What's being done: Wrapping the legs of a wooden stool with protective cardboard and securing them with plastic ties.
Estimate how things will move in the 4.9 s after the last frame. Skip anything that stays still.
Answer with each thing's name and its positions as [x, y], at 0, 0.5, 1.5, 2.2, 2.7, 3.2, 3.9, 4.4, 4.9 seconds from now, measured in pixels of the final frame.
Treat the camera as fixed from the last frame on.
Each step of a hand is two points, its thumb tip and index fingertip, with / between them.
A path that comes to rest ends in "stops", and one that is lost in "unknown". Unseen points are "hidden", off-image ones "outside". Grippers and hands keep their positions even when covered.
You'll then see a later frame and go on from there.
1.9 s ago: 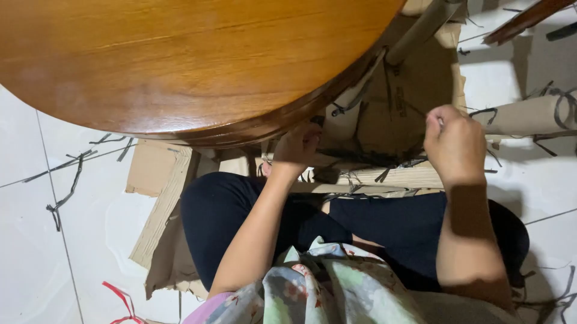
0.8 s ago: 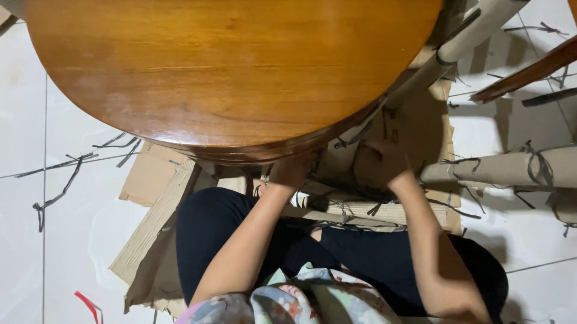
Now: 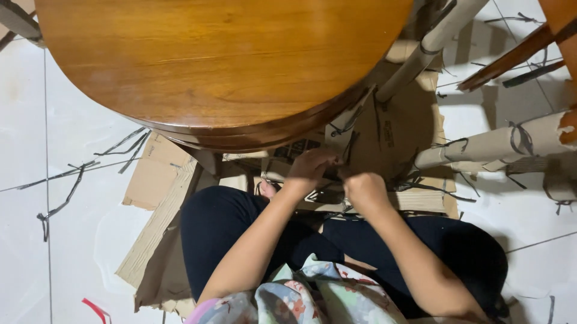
black plastic tie: [343, 167] [333, 161] [331, 156] [332, 163] [331, 171] [338, 161] [340, 162] [339, 148] [339, 152]
left hand: [328, 160]/[339, 156] [339, 163]/[337, 161] [327, 148]/[319, 143] [316, 156]/[313, 161] [317, 162]/[323, 162] [310, 158]/[311, 156] [344, 150]/[337, 148] [337, 148]/[339, 150] [330, 146]/[331, 148]
right hand: [346, 187]/[351, 192] [332, 164]/[333, 157] [342, 167]/[336, 157] [338, 158]/[339, 156] [355, 185]/[364, 191] [350, 152]/[349, 151] [339, 165]/[341, 165] [344, 148]/[340, 147] [347, 152]/[344, 152]

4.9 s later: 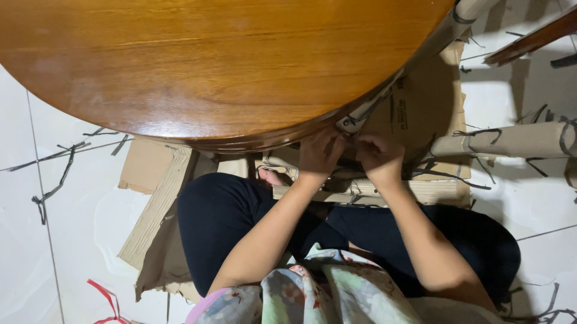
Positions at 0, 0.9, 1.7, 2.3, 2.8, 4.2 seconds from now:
black plastic tie: [352, 140] [355, 144] [350, 139] [350, 142] [348, 141] [344, 162]
left hand: [342, 134]/[342, 135] [349, 149]/[350, 143] [349, 138]/[347, 136] [350, 141]/[344, 138] [336, 149]/[333, 156] [340, 165]/[336, 163]
right hand: [360, 139]/[357, 138] [352, 138]/[351, 136] [351, 144]/[354, 139] [351, 147]/[353, 140] [356, 137]/[356, 136] [348, 160]/[346, 154]

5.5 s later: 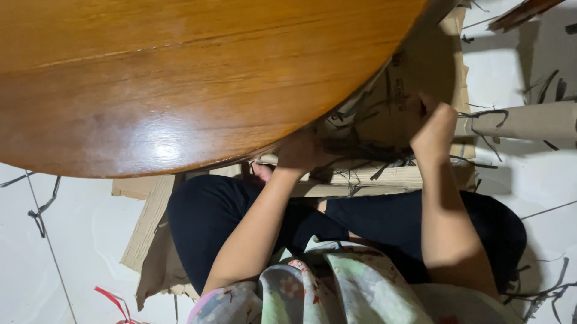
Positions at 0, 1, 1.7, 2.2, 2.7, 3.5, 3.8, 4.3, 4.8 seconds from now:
black plastic tie: [374, 135] [344, 124] [341, 142] [346, 155] [343, 158] [339, 147] [338, 144] [339, 149] [341, 148]
left hand: [328, 150]/[321, 149] [320, 116]/[318, 113] [329, 158]/[320, 155] [332, 160]/[340, 158] [339, 152]/[351, 147] [337, 145]/[338, 143] [334, 148]/[339, 149] [335, 152]/[341, 153] [333, 148]/[331, 146]
right hand: [412, 98]/[407, 100] [367, 97]/[361, 105] [358, 115]/[363, 131] [354, 148]/[359, 146] [344, 164]/[349, 164] [340, 142]/[342, 135] [336, 143]/[338, 136] [338, 139]/[339, 135] [350, 139]/[352, 139]

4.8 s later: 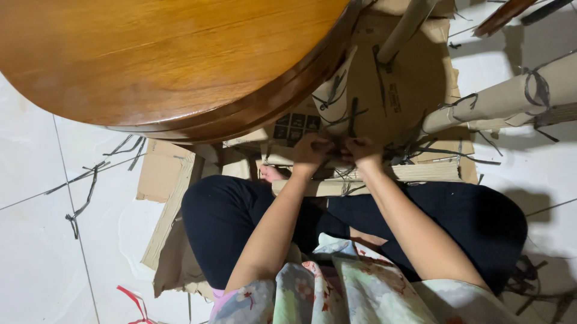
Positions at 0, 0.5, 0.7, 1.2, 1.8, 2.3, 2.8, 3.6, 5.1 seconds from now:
left hand: [329, 145]/[328, 143] [333, 147]/[331, 142] [326, 146]/[331, 146] [317, 143]/[322, 142] [334, 143]/[341, 139] [336, 148]/[346, 139] [336, 147]/[341, 140] [324, 134]/[321, 135] [323, 140]/[320, 136]
right hand: [347, 138]/[350, 139] [342, 140]/[343, 139] [338, 145]/[343, 145] [353, 126]/[358, 129] [355, 131]/[361, 129] [347, 146]/[347, 146] [348, 138]/[345, 135] [346, 141]/[340, 137] [342, 144]/[341, 141]

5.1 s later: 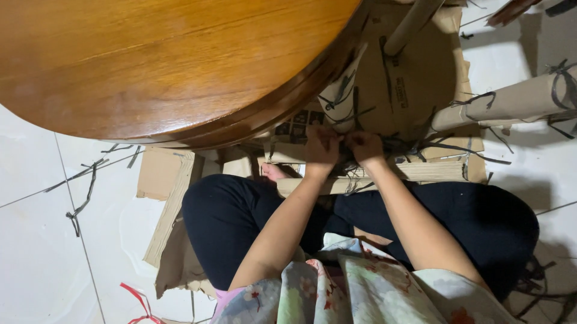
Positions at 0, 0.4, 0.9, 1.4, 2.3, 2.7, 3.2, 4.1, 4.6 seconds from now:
bundle of cardboard strips: [362, 179] [362, 179] [362, 179] [362, 179] [362, 179] [362, 179] [362, 179] [391, 181] [403, 167]
left hand: [328, 136]/[325, 132] [341, 136]/[329, 129] [342, 140]/[330, 127] [339, 140]/[329, 132] [332, 133]/[328, 129] [346, 135]/[342, 137] [336, 134]/[335, 134] [346, 172]/[332, 168] [333, 185]/[340, 170]
right hand: [347, 139]/[346, 136] [347, 140]/[346, 136] [350, 140]/[347, 136] [349, 142]/[346, 136] [362, 126]/[360, 124] [356, 128]/[352, 126] [358, 130]/[354, 129] [348, 194]/[348, 168] [400, 177]/[403, 151]

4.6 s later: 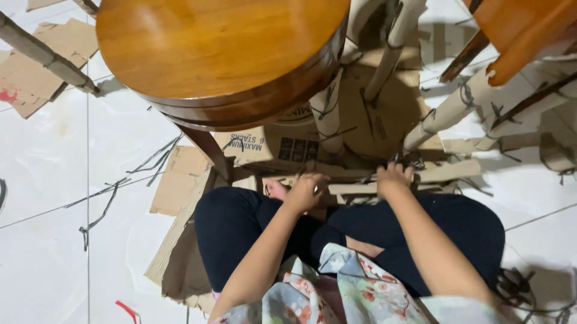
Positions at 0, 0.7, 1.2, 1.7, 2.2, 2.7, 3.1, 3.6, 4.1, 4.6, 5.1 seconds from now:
round wooden stool: [224, 47] [224, 47] [228, 25] [216, 21] [193, 16] [197, 25] [132, 14] [106, 8] [109, 33] [91, 38] [112, 37]
left hand: [323, 190]/[329, 178] [292, 155]/[293, 153] [235, 150]/[193, 152] [219, 142]/[195, 137] [195, 135]/[167, 125] [207, 146]/[163, 132] [256, 138]/[238, 128] [206, 127]/[186, 119] [189, 140]/[176, 134] [193, 158]/[151, 158] [195, 152]/[164, 160]
right hand: [382, 191]/[382, 171] [317, 148]/[334, 141] [311, 124]/[330, 109] [309, 129]/[333, 112] [299, 136]/[320, 122] [280, 152]/[295, 137] [254, 156]/[270, 146] [249, 150]/[266, 138] [198, 163]/[216, 152] [224, 135]/[239, 130] [247, 80]/[254, 71]

